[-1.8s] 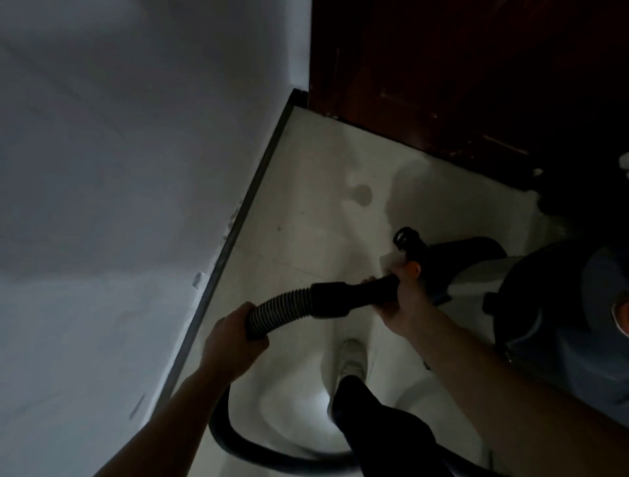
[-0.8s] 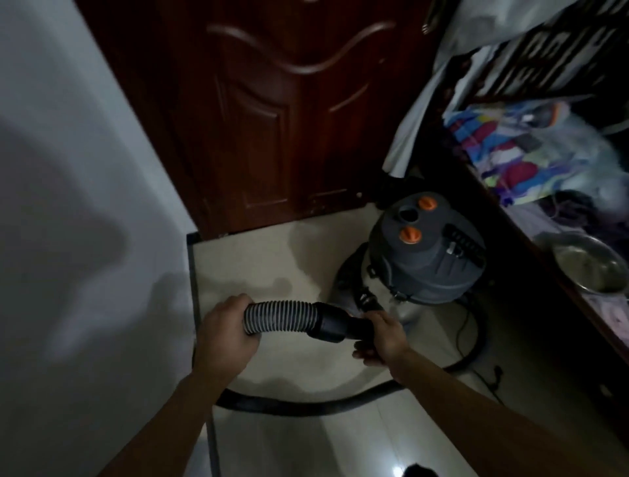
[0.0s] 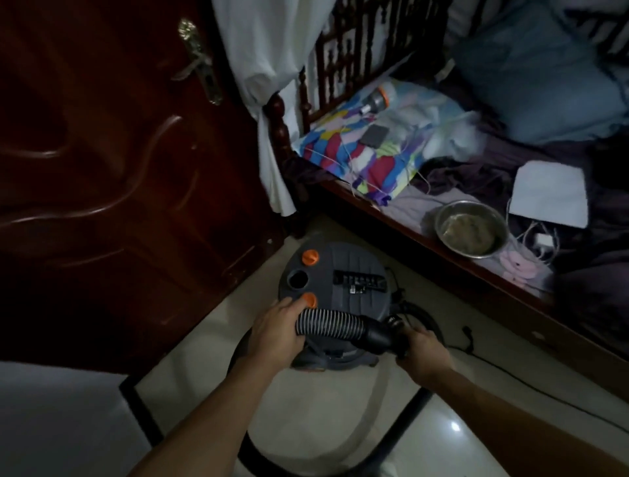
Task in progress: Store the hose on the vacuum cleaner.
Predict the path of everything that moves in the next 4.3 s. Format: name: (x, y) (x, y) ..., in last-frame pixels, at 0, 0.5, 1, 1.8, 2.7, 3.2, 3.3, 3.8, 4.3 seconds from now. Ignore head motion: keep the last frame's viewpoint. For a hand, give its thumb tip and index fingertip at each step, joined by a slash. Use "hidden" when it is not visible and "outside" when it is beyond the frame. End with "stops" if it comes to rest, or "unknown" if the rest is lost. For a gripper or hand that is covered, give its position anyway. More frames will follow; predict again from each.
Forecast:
black ribbed vacuum hose: (319, 323) (299, 324) (281, 317) (278, 320) (321, 291) (351, 230) (348, 222) (338, 204) (361, 223)
left hand: (302, 330)/(307, 309) (284, 326)/(290, 312) (269, 318)/(276, 310) (264, 318)/(273, 312) (311, 298)/(313, 286) (322, 314)/(320, 305) (330, 317)/(326, 305) (279, 236)/(278, 222) (316, 219)/(318, 203)
right hand: (399, 356)/(396, 333) (374, 327)/(367, 324) (301, 298)/(305, 295) (312, 258)/(308, 245) (347, 336)/(354, 313) (418, 253)/(428, 251) (415, 240)/(424, 238) (420, 280)/(436, 279) (407, 308)/(415, 317)

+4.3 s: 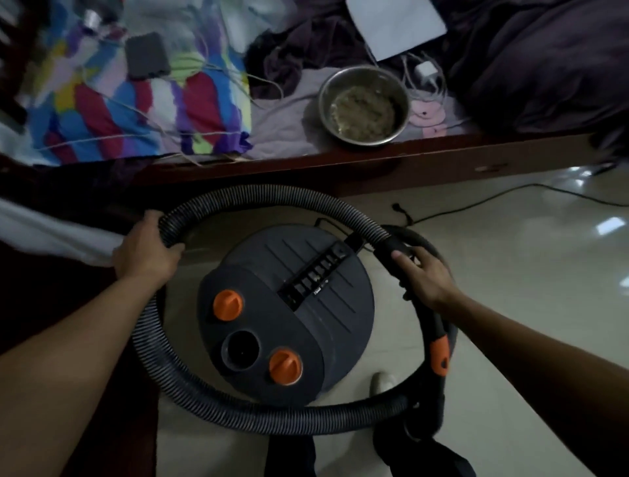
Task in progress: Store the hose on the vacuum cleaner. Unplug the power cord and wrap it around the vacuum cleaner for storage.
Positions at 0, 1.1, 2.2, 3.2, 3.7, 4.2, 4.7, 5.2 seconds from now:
black ribbed vacuum hose: (251, 197) (315, 227) (359, 219) hidden hidden hidden hidden hidden
left hand: (182, 244)/(160, 218) (298, 244)/(288, 229) (345, 236)/(329, 245) outside outside outside outside outside
right hand: (392, 253)/(399, 251) (351, 237)/(368, 256) (399, 264)/(414, 270) outside outside outside outside outside

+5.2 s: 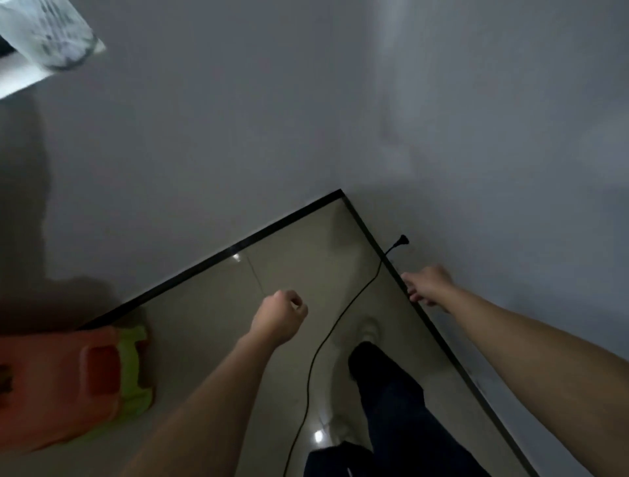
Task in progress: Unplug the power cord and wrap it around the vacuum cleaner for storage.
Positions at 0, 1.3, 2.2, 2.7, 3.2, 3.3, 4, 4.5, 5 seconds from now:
black power cord with plug: (322, 344) (349, 302) (355, 330) (451, 415) outside outside outside outside hidden
left hand: (305, 304)/(302, 307) (316, 235)/(315, 237) (368, 256)/(370, 254) (405, 303)/(413, 319) outside outside unknown
right hand: (403, 274)/(409, 286) (394, 249)/(388, 249) (372, 277)/(368, 284) outside outside outside unknown

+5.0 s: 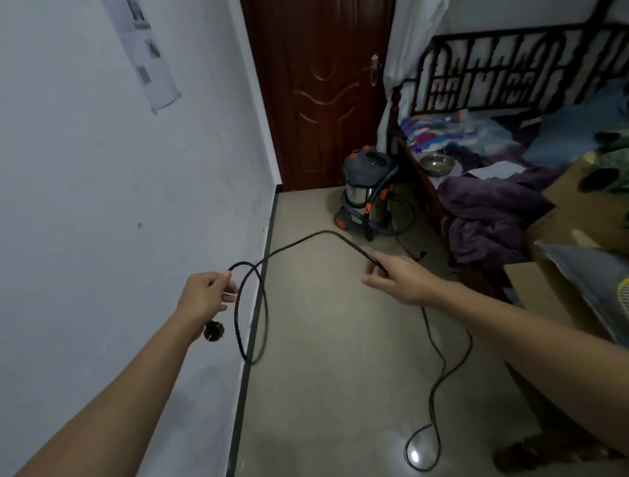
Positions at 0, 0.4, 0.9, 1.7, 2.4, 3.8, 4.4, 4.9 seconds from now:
black power cord with plug: (270, 256) (294, 276) (309, 223) (344, 203) (318, 161) (319, 163) (306, 138) (329, 132)
left hand: (227, 271)/(236, 288) (280, 255)/(291, 269) (237, 190)/(231, 208) (342, 192)/(345, 198) (318, 146)/(320, 157) (330, 145)/(330, 151) (293, 107)/(290, 108) (327, 118)/(330, 121)
right hand: (360, 278)/(371, 279) (318, 247)/(321, 255) (432, 283)/(438, 285) (373, 184)/(372, 191) (421, 192)/(426, 202) (350, 130)/(350, 140) (431, 194)/(439, 203) (360, 116)/(362, 123)

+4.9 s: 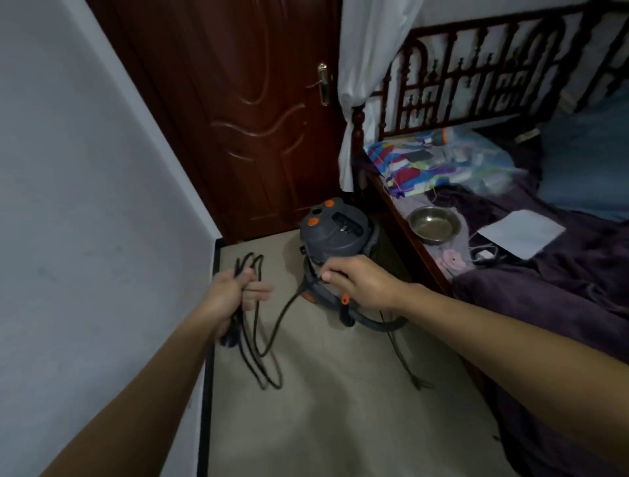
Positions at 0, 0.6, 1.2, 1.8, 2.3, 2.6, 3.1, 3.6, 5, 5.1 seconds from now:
grey canister vacuum cleaner: (334, 244) (334, 244) (334, 244) (334, 244) (334, 244) (334, 244) (334, 244) (336, 243) (324, 264) (322, 271)
black power cord with plug: (255, 320) (223, 241) (228, 222) (222, 225) (211, 192) (259, 174) (291, 150) (305, 193) (330, 232) (329, 238)
left hand: (248, 269)/(256, 279) (207, 195)/(202, 202) (211, 190)/(218, 198) (185, 154)/(187, 161) (227, 162)/(227, 172) (261, 137)/(261, 150) (289, 114)/(286, 119) (312, 176)/(312, 175) (342, 212)/(341, 219) (342, 217)/(342, 225)
right hand: (323, 274)/(331, 286) (398, 264)/(406, 270) (277, 194)/(277, 191) (329, 224)/(332, 230) (301, 192)/(306, 203) (292, 176)/(305, 172) (320, 162)/(320, 165) (326, 206)/(319, 208) (316, 234)/(313, 245) (314, 240)/(309, 251)

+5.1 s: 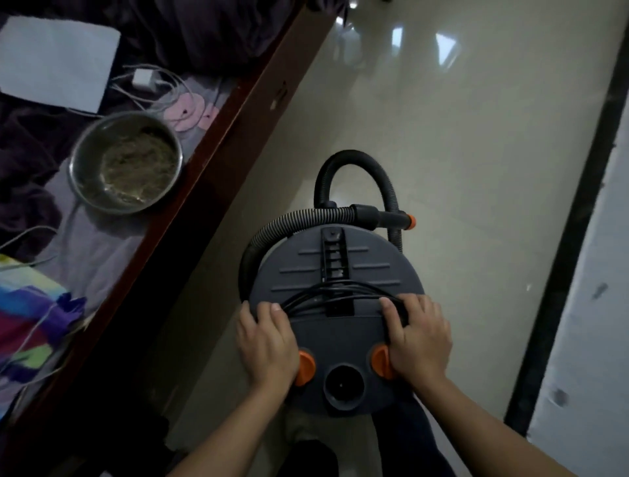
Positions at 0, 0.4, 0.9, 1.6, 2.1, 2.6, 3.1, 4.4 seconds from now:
grey canister vacuum cleaner: (337, 320) (368, 242) (408, 158) (439, 54) outside outside outside outside
black power cord with plug: (339, 290) (390, 188) (462, 63) outside outside outside outside outside
left hand: (273, 306)/(272, 313) (329, 195)/(321, 205) (405, 63)/(393, 84) outside outside outside outside outside
right hand: (387, 301)/(393, 305) (443, 195)/(439, 214) (513, 64)/(505, 94) outside outside outside outside outside

